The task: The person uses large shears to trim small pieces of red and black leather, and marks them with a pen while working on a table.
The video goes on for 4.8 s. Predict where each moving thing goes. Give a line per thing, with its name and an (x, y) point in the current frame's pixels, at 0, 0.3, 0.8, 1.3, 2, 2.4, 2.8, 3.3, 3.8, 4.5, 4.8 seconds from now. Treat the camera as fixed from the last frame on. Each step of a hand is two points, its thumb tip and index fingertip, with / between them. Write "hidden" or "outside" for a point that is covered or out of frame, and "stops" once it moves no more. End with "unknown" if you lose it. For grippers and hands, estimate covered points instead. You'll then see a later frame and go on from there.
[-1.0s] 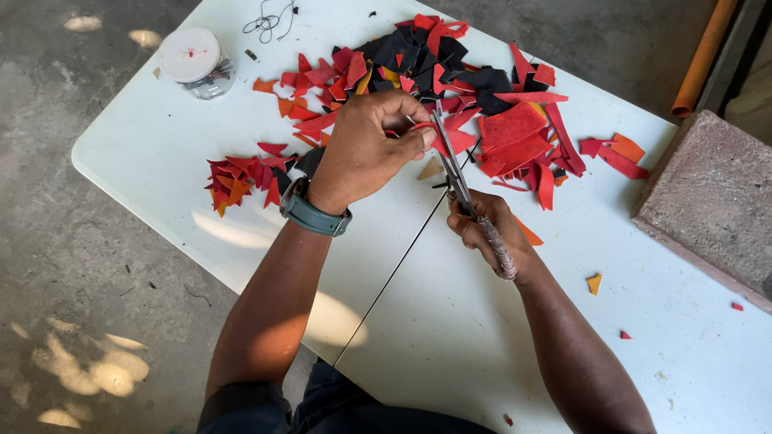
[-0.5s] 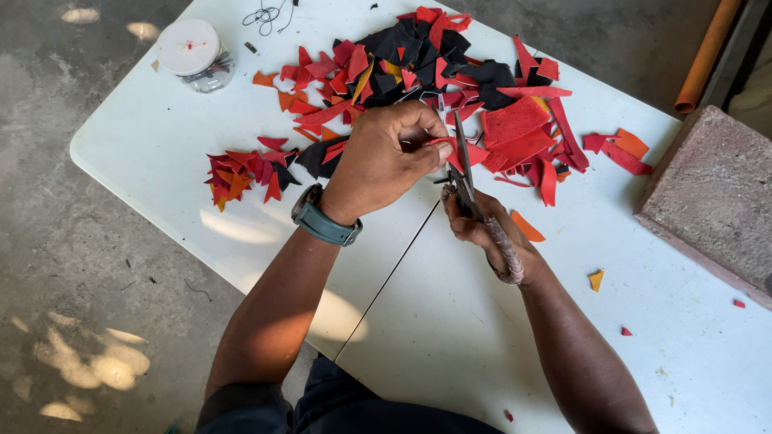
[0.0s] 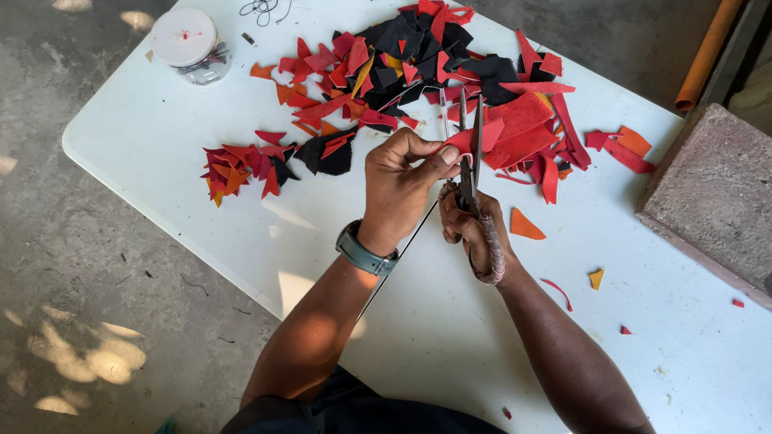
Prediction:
large metal shears with wrapped handle: (472, 195) (475, 194) (474, 189) (474, 191) (475, 188) (477, 187) (500, 169) (543, 158) (543, 158) (463, 188) (466, 184)
small red leather piece: (472, 140) (478, 136) (478, 133) (468, 141) (472, 141) (474, 142) (461, 127) (464, 169) (466, 156) (446, 112) (455, 111)
left hand: (451, 151)/(441, 157) (456, 155)/(450, 162) (463, 134)/(463, 125) (458, 133)/(456, 130) (466, 135)/(463, 131) (465, 134)/(464, 132) (454, 114)/(454, 113) (463, 160)/(449, 135) (462, 165)/(459, 155) (441, 127)/(444, 89) (448, 130)/(448, 92)
right hand: (452, 218)/(452, 218) (450, 209)/(455, 221) (451, 209)/(453, 215) (449, 222)/(456, 215) (454, 220)/(453, 215) (455, 212)/(459, 212) (476, 195)/(475, 204) (472, 174)/(496, 175) (474, 170)/(497, 174) (442, 209)/(444, 202) (443, 204)/(446, 200)

